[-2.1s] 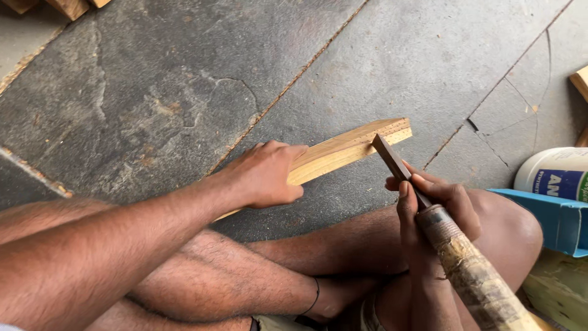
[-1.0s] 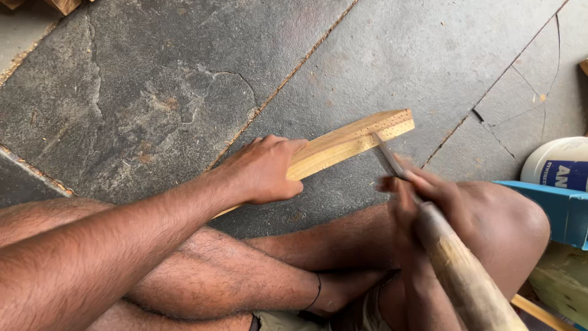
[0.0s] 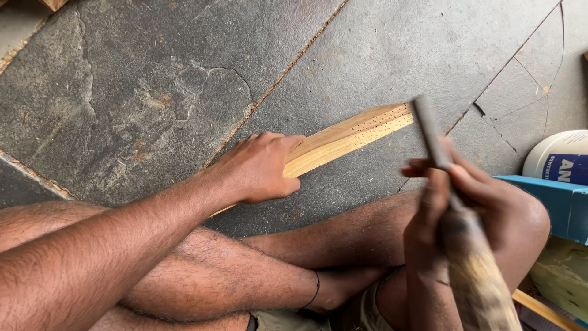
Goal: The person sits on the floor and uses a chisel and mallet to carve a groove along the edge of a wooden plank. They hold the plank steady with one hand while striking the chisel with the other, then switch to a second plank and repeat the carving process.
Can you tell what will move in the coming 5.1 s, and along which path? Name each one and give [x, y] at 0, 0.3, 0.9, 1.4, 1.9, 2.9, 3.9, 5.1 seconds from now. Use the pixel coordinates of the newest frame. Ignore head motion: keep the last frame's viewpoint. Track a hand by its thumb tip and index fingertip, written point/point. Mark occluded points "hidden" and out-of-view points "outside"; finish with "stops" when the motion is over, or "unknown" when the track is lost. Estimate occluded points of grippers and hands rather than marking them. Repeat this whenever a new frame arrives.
wooden-handled chisel: [464, 241] [455, 232] [453, 271] [403, 239] [397, 271] [388, 256] [392, 254] [399, 259]
right hand: [413, 170]/[417, 170] [420, 167]/[426, 170] [411, 196]/[418, 183] [357, 190]/[371, 190] [325, 179]/[335, 190] [342, 179]/[339, 176] [349, 190]/[356, 186] [361, 195]/[365, 192]

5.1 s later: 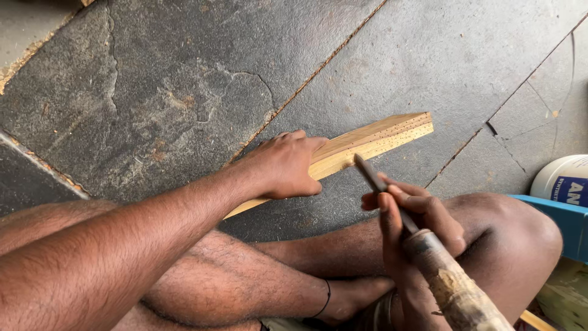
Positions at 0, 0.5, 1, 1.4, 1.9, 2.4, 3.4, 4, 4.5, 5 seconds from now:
wooden-handled chisel: [436, 267] [456, 269] [443, 259] [442, 249] [457, 255] [476, 247] [442, 243] [478, 269] [438, 252] [443, 249]
left hand: [310, 189]/[319, 139] [310, 189]/[320, 140] [308, 188]/[318, 139] [308, 189]/[318, 140] [314, 180]/[353, 121] [320, 177]/[327, 134] [316, 179]/[319, 143] stops
right hand: [398, 202]/[400, 198] [419, 205]/[423, 190] [394, 180]/[400, 179] [383, 174]/[390, 165] [417, 187]/[430, 182] [430, 197]/[446, 187] [402, 178]/[413, 173] [414, 207]/[425, 163] [416, 212]/[424, 203] [409, 199]/[419, 198]

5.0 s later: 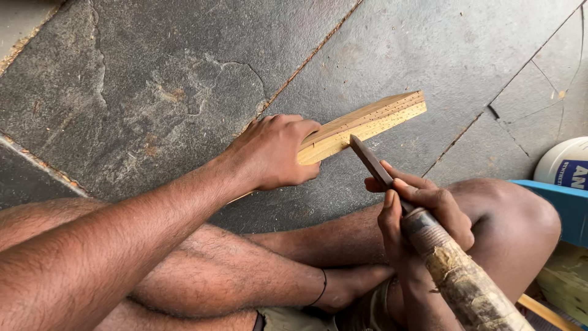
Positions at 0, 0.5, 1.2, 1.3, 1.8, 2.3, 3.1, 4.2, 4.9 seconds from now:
wooden-handled chisel: [437, 246] [485, 274] [471, 251] [470, 260] [438, 233] [446, 233] [467, 284] [472, 282] [474, 262]
right hand: [403, 194]/[413, 192] [434, 198]/[441, 192] [419, 196]/[432, 162] [433, 209]/[446, 158] [397, 167]/[403, 153] [405, 182]/[414, 172] [409, 201]/[413, 197] [404, 185]/[412, 173] [433, 186]/[442, 173]

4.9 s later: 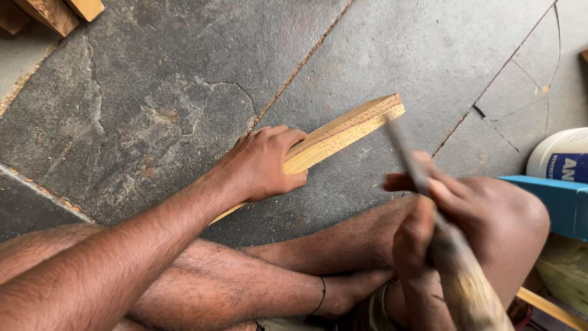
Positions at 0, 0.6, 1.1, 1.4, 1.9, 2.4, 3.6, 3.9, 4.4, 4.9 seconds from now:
light wooden plank: [302, 155] [304, 157] [302, 152] [303, 154] [305, 154] [293, 165] [286, 169] [296, 158] stops
wooden-handled chisel: [454, 257] [429, 241] [446, 242] [433, 229] [442, 258] [488, 275] [404, 275] [425, 238] [412, 273] [467, 314]
left hand: [299, 176]/[301, 142] [301, 177]/[302, 142] [299, 174]/[301, 140] [300, 174]/[300, 140] [300, 176]/[301, 140] [297, 184]/[303, 145] [278, 199]/[278, 132] [281, 217]/[281, 149] [276, 206]/[291, 146] [273, 203]/[282, 156]
right hand: [413, 188]/[420, 175] [389, 180]/[392, 174] [416, 188]/[422, 177] [388, 172]/[397, 168] [403, 188]/[407, 181] [450, 212]/[478, 207] [349, 214]/[364, 216] [345, 186]/[366, 189] [346, 212]/[361, 208] [398, 214]/[406, 204]

